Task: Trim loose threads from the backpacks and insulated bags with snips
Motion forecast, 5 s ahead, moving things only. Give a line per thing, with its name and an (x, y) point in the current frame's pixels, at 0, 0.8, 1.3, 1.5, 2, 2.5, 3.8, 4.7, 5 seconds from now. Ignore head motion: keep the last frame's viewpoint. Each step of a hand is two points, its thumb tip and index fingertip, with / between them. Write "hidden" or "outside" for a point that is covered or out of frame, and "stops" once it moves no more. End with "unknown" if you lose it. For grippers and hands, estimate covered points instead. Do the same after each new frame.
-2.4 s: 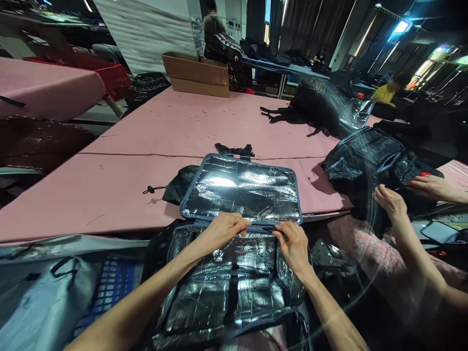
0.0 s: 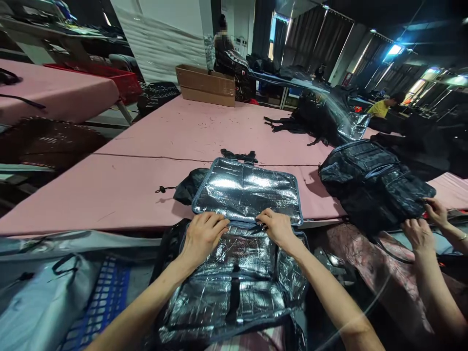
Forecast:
camouflage backpack with silver insulated lining: (238, 253) (228, 264) (232, 262) (231, 264) (231, 265) (231, 262) (230, 260) (234, 259) (234, 258)
small black thread snips: (257, 222) (249, 216) (252, 219) (247, 225) (247, 225) (251, 222) (257, 223) (266, 224) (266, 223)
left hand: (227, 226)/(230, 223) (232, 225)/(226, 226) (232, 229)/(234, 235) (232, 230)/(233, 235) (233, 234)/(232, 244) (241, 216)/(239, 225) (241, 219)/(241, 223) (243, 216)/(243, 220) (257, 225)/(253, 227)
right hand: (269, 224)/(257, 221) (247, 224)/(252, 227) (251, 226)/(250, 214) (253, 223)/(250, 220) (254, 223)/(251, 222) (259, 223)/(254, 221) (262, 222)/(261, 221) (272, 221)/(269, 221) (274, 221)/(270, 220)

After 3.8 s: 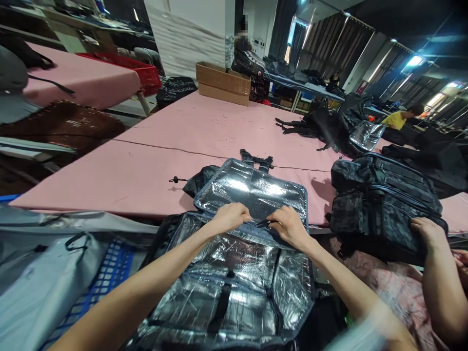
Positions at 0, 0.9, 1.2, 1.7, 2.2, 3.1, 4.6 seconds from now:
small black thread snips: (265, 223) (275, 226) (275, 225) (275, 229) (273, 229) (269, 227) (233, 210)
left hand: (249, 217)/(248, 222) (251, 215)/(250, 220) (265, 226)/(260, 227) (260, 228)/(260, 233) (259, 228)/(260, 233) (257, 225)/(253, 229) (221, 207)/(221, 212)
right hand: (270, 223)/(269, 223) (281, 224)/(277, 223) (282, 224)/(278, 222) (282, 228)/(278, 227) (277, 228)/(274, 226) (276, 225)/(271, 224) (239, 211)/(237, 210)

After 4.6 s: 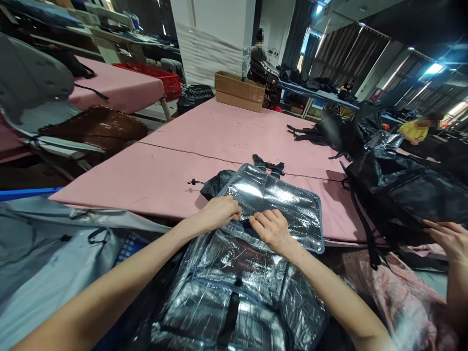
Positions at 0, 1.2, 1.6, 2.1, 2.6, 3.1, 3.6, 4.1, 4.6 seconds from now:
camouflage backpack with silver insulated lining: (245, 263) (243, 262) (243, 262) (241, 263) (248, 265) (251, 269) (256, 268) stops
small black thread snips: (248, 220) (250, 222) (250, 222) (245, 221) (273, 217) (295, 249) (297, 247) (289, 279) (303, 245)
left hand: (235, 215)/(235, 221) (237, 215)/(236, 220) (234, 221)/(237, 225) (230, 227)/(235, 228) (234, 225)/(239, 223) (272, 234)/(269, 234) (272, 227)/(270, 233) (271, 251)/(270, 255) (270, 243)/(268, 255)
right hand: (254, 222)/(252, 220) (256, 220)/(255, 220) (255, 223)/(252, 221) (249, 223)/(246, 222) (271, 214)/(269, 212) (302, 247)/(294, 240) (301, 245)/(292, 241) (295, 264)/(290, 258) (298, 251)/(300, 240)

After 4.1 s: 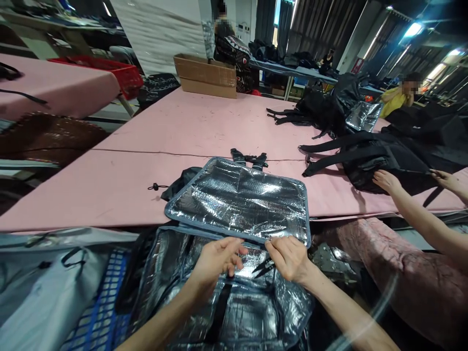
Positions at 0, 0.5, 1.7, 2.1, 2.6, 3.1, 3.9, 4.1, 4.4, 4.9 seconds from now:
small black thread snips: (264, 266) (277, 229) (248, 225) (255, 222) (266, 226) (260, 227) (266, 232) (265, 232) stops
left hand: (243, 242)/(245, 246) (243, 233)/(243, 246) (243, 233)/(243, 245) (244, 233)/(245, 244) (245, 227)/(247, 230) (248, 221)/(247, 228) (260, 220)/(256, 220) (258, 219)/(256, 226) (255, 216)/(252, 222) (250, 210)/(249, 218)
right hand: (270, 250)/(265, 245) (273, 236)/(274, 226) (253, 224)/(253, 223) (261, 221)/(261, 222) (271, 227)/(271, 226) (264, 226)/(265, 226) (271, 234)/(271, 233) (271, 235)/(271, 234) (268, 227)/(267, 227) (268, 226)/(266, 229)

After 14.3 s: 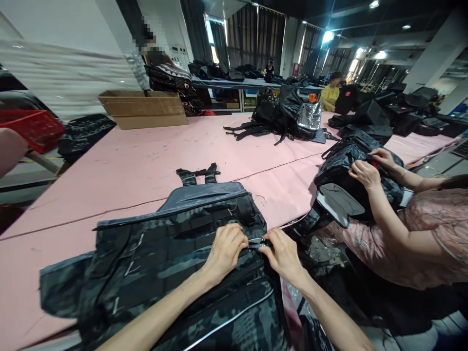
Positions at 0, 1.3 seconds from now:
camouflage backpack with silver insulated lining: (183, 283) (187, 273)
small black thread snips: (258, 243) (255, 230)
left hand: (245, 240)/(246, 244) (235, 220)/(232, 228)
right hand: (262, 245)/(263, 241) (257, 233)/(258, 230)

